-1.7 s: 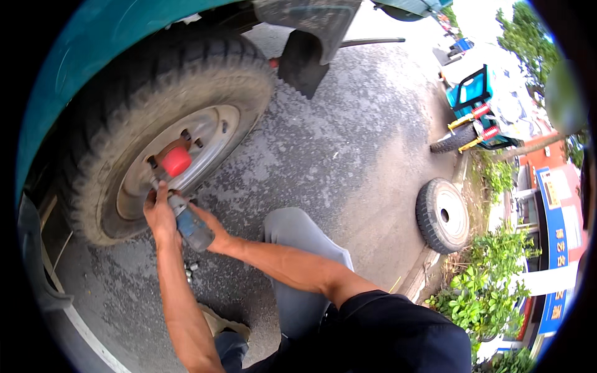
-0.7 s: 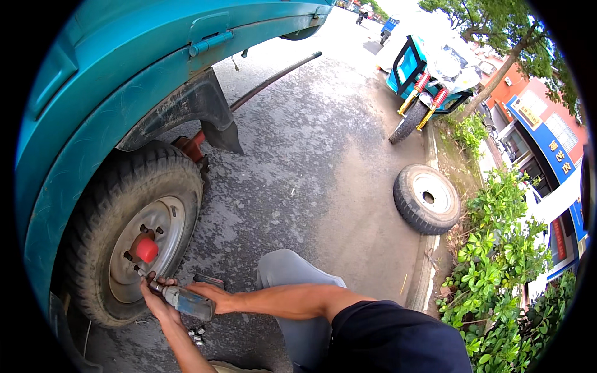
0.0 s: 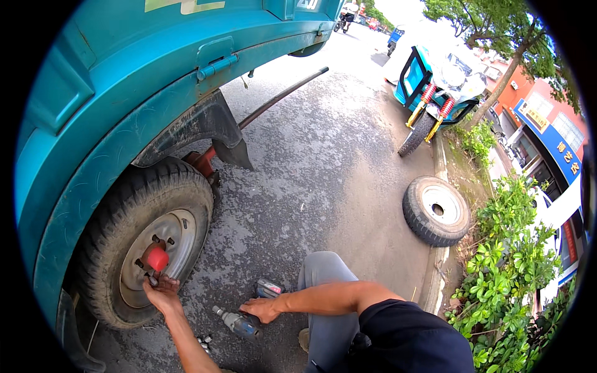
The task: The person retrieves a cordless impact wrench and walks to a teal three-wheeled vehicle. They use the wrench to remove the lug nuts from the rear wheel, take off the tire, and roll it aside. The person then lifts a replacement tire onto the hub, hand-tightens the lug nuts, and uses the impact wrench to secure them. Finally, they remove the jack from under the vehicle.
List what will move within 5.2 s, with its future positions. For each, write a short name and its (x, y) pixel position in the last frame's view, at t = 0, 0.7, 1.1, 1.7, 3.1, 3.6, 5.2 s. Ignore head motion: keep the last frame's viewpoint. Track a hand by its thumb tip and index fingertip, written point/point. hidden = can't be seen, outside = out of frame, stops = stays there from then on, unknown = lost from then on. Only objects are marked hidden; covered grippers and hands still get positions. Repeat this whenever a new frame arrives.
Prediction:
cordless impact wrench: (244, 322) (269, 332) (264, 311) stops
dusty worn tire with beige rim: (149, 247) (149, 247) (149, 247) (135, 260) (208, 312) (174, 351) outside
left hand: (144, 275)/(155, 273) (169, 289)/(176, 290) (205, 324)/(192, 323) (114, 333)/(116, 328) (246, 358)/(211, 335) outside unknown
right hand: (257, 321)/(239, 311) (256, 321)/(247, 318) (220, 285)/(215, 277) (144, 186)/(141, 163) (265, 252)/(242, 248) (211, 370)/(199, 371) outside/(217, 369)

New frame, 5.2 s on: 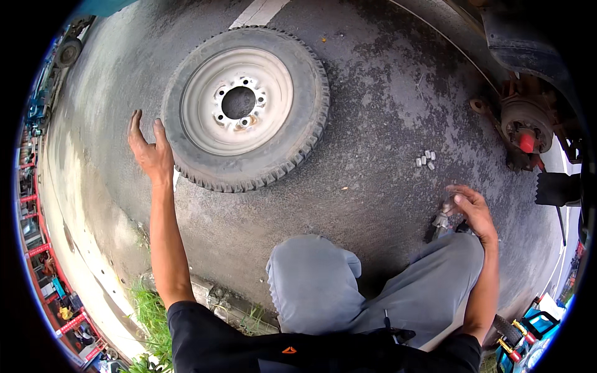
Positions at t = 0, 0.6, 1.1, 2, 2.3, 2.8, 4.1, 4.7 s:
dusty worn tire with beige rim: (243, 107) (298, 129) hidden hidden hidden hidden (323, 104) (323, 104)
black tire with silver-white rim: (461, 348) (461, 348) (461, 348) (456, 346) (454, 348) (482, 346) (529, 298) (539, 264)
left hand: (158, 130)/(146, 124) (362, 109)/(363, 99) (488, 222)/(488, 217) (470, 267)/(486, 260) (468, 270)/(484, 261) (468, 265)/(484, 258) (521, 305)/(544, 295) (532, 284)/(559, 263)
right hand: (454, 199)/(447, 189) (430, 292)/(427, 287) (459, 309)/(457, 304) outside/(429, 371) outside (479, 366)/outside (542, 303)/(544, 302) (553, 285)/(557, 280)

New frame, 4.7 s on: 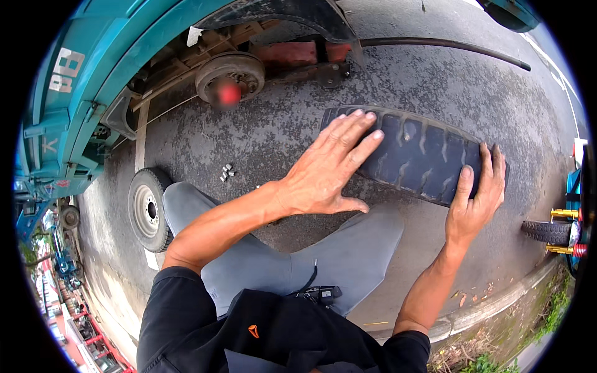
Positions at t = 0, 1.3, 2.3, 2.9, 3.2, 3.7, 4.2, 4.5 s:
black tire with silver-white rim: (415, 157) (215, 109) (237, 97) (224, 94) (230, 90) (233, 84) (214, 86) (211, 100)
left hand: (362, 211)/(381, 133) (159, 121)/(168, 116) (170, 125)/(181, 117) (155, 119)/(164, 110) (156, 113)/(165, 106) (154, 107)/(163, 99) (156, 109)/(166, 101) (185, 139)/(187, 140)
right hand: (464, 167)/(482, 146) (285, 37)/(290, 40) (338, 66)/(334, 68) (331, 54)/(326, 56) (332, 63)/(325, 61) (334, 67)/(326, 59) (339, 80)/(336, 86) (262, 149)/(266, 149)

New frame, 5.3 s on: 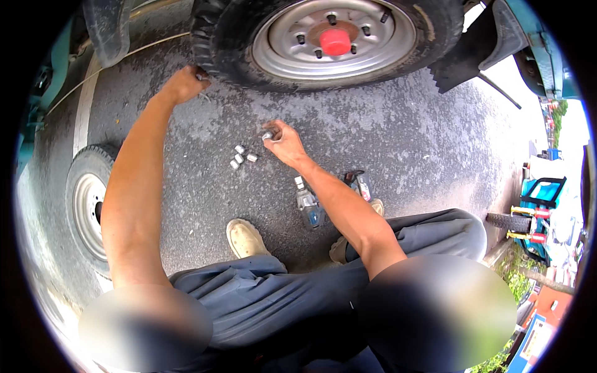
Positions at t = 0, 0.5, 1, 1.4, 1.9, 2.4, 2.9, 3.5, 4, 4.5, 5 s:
silver lug nut: (268, 136) (361, 56) (363, 57) (360, 53) (364, 62) (364, 54) (369, 55) (364, 54) (355, 58) stops
silver lug nut: (252, 158) (252, 158) (252, 158) (252, 158) (252, 158) (252, 158) (252, 158) (252, 158) (252, 158) (257, 158) (314, 48)
left hand: (207, 83)/(203, 75) (218, 79)/(214, 69) (201, 87)/(198, 81) (209, 82)/(202, 75) (216, 87)/(221, 71) (207, 78)/(214, 64) (211, 77)/(214, 65) (214, 80)/(213, 69) (217, 80)/(216, 71) (213, 82)/(211, 74) (218, 79)/(218, 72)
right hand: (267, 143)/(267, 129) (358, 57)/(363, 61) (357, 59)/(364, 61) (353, 56)/(362, 58) (361, 61)/(346, 65) (360, 54)/(337, 62) (362, 54)/(344, 60) (370, 57)/(351, 61) (360, 69)/(339, 71) (257, 163)/(261, 151) (310, 53)/(324, 55)

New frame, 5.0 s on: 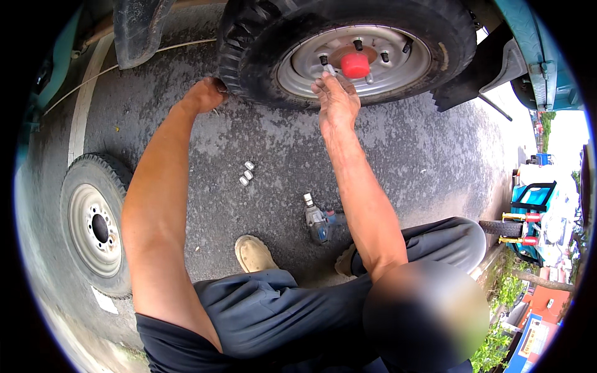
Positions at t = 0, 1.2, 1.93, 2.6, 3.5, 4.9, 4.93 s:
left hand: (225, 94)/(223, 87) (228, 93)/(228, 89) (226, 93)/(226, 89) (234, 90)/(234, 84) (206, 104)/(205, 103) (220, 103)/(221, 96) (219, 103)/(220, 96)
right hand: (324, 74)/(335, 75) (342, 66)/(318, 73) (340, 70)/(315, 72) (266, 258)/(257, 257) (275, 328)/(263, 330) (261, 168)/(256, 163) (260, 166)/(256, 160)

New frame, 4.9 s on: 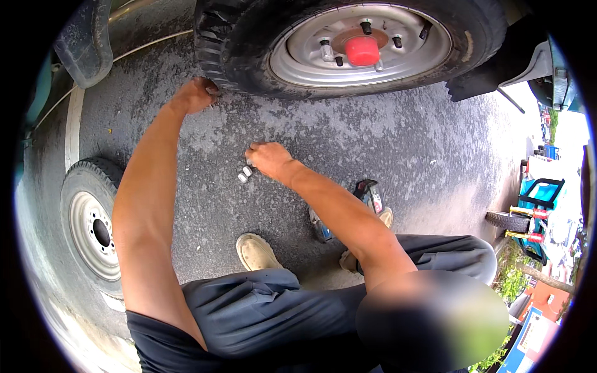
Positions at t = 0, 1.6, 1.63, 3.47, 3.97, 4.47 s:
silver lug nut: (250, 160) (336, 66) (334, 66) (358, 75) (338, 67) (338, 67)
silver lug nut: (247, 172) (247, 172) (247, 172) (247, 172) (246, 172) (405, 76)
left hand: (212, 95)/(213, 87) (223, 82)/(228, 75) (218, 81)/(224, 74) (236, 79)/(240, 71) (220, 62)/(230, 57) (207, 65)/(216, 59)
right hand: (258, 161)/(254, 154) (347, 66)/(337, 74) (343, 63)/(334, 72) (373, 69)/(350, 72) (256, 176)/(247, 167) (393, 75)/(399, 73)

